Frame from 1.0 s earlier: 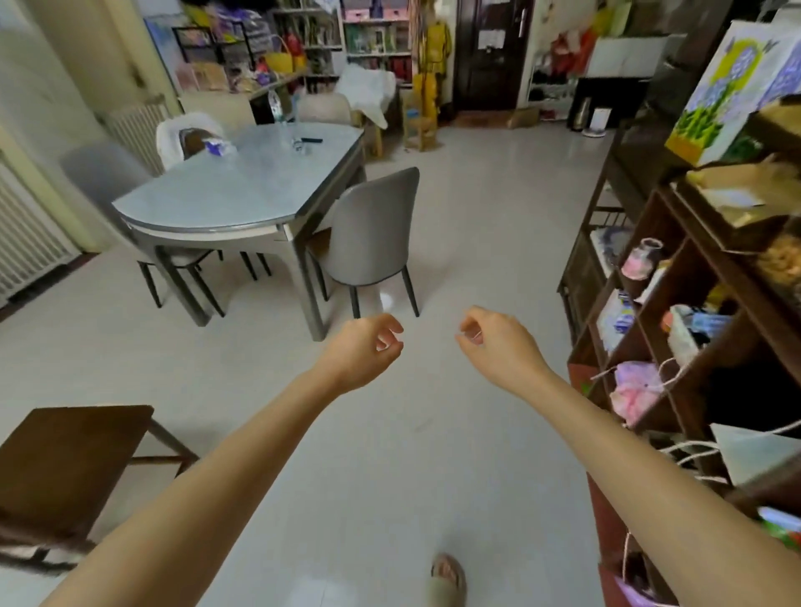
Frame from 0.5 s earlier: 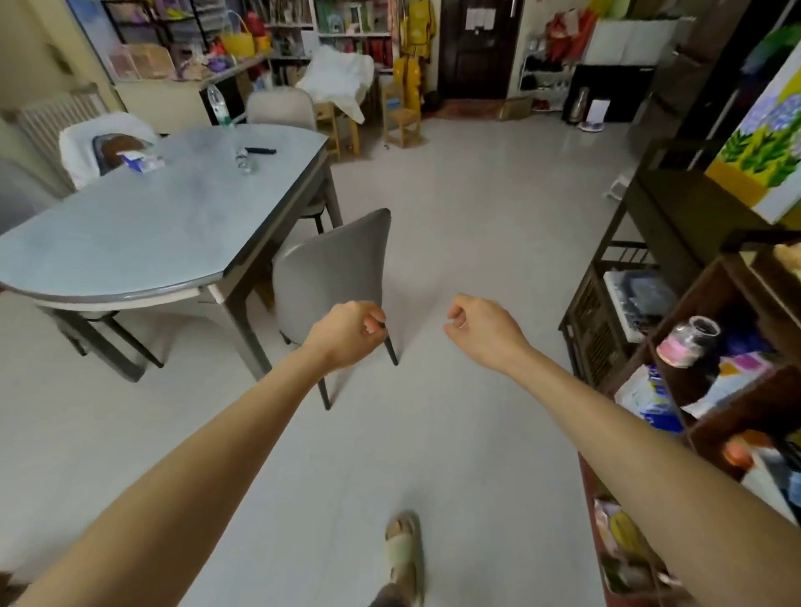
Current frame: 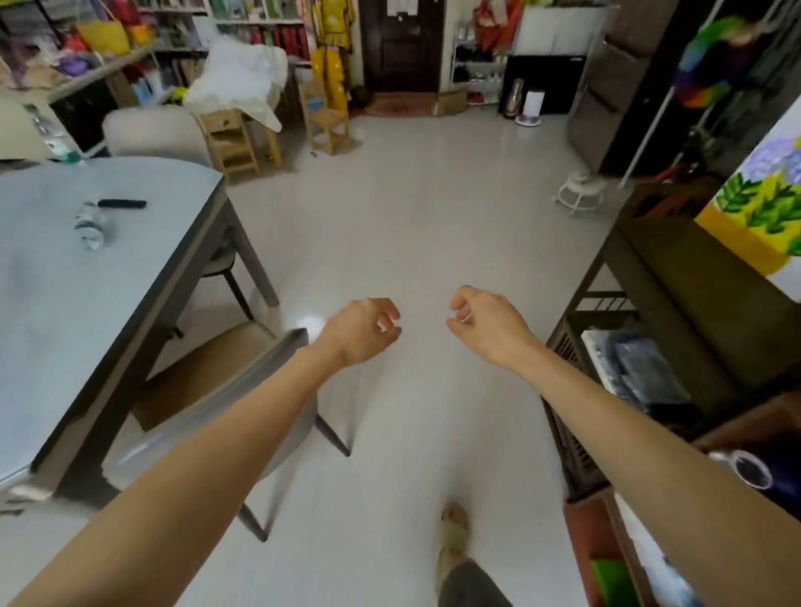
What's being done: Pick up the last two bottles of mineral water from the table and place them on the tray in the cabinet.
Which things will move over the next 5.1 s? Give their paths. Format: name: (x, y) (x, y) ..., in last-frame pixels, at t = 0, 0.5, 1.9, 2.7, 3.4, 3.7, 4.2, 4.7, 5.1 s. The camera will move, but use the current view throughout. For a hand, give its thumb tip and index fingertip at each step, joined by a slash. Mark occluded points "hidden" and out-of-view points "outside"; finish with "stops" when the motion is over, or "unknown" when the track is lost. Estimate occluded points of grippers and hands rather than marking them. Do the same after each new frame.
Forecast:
clear water bottle with green cap and label: (90, 225) (90, 225) (92, 221) (86, 193) (73, 190) (60, 190) (127, 200) (325, 242) (460, 317)
clear water bottle with green cap and label: (53, 135) (53, 135) (53, 135) (53, 135) (54, 139) (55, 137) (90, 147) (253, 182) (358, 296)
left hand: (397, 329)/(396, 321) (346, 207)/(343, 207) (112, 199)/(80, 200) (82, 164)/(69, 175) (67, 160)/(58, 169) (45, 155)/(44, 165) (105, 155)/(104, 164) (297, 195)/(313, 211) (431, 282)/(448, 290)
right hand: (449, 320)/(453, 311) (373, 189)/(373, 186) (130, 168)/(128, 170) (92, 150)/(96, 151) (56, 149)/(54, 145) (51, 143)/(51, 144) (95, 153)/(88, 154) (274, 182)/(258, 200) (383, 293)/(373, 323)

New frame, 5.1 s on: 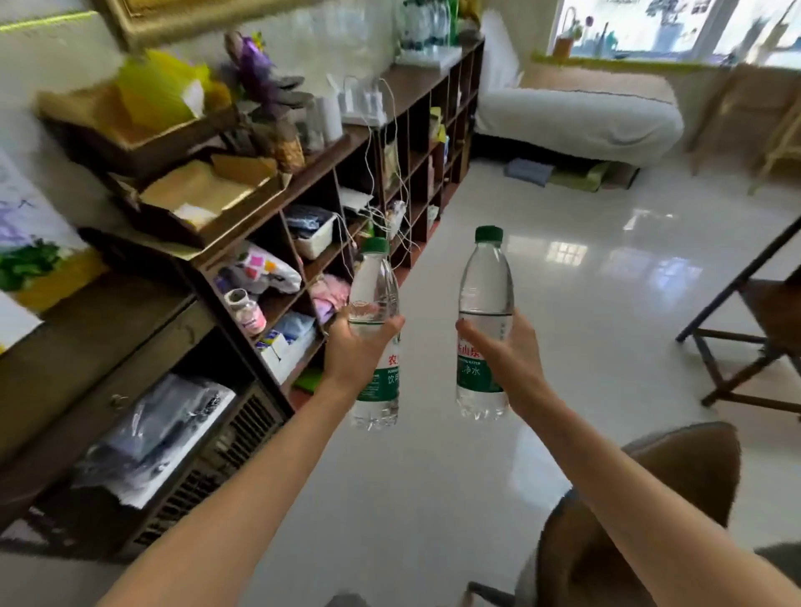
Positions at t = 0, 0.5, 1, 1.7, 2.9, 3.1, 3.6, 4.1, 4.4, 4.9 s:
clear water bottle with green cap and label: (374, 335) (354, 172) (444, 100) (493, 48) (439, 18) (433, 22) (430, 28) stops
clear water bottle with green cap and label: (484, 325) (420, 160) (491, 98) (528, 38) (453, 15) (443, 17) (438, 22) (448, 8) (443, 17) (440, 17)
left hand: (401, 320)/(387, 314) (372, 160)/(362, 160) (458, 90)/(451, 92) (505, 39)/(497, 41) (447, 11)/(433, 15) (440, 22)/(429, 17) (437, 31)/(427, 24) (438, 33)/(426, 28) (438, 40)/(423, 35) (436, 39)/(423, 35)
right hand: (456, 326)/(474, 310) (403, 159)/(414, 156) (478, 94)/(492, 93) (518, 38)/(528, 32) (448, 21)/(447, 14) (440, 26)/(437, 20) (437, 34)/(428, 26) (441, 11)/outside (440, 23)/(429, 10) (437, 24)/(426, 9)

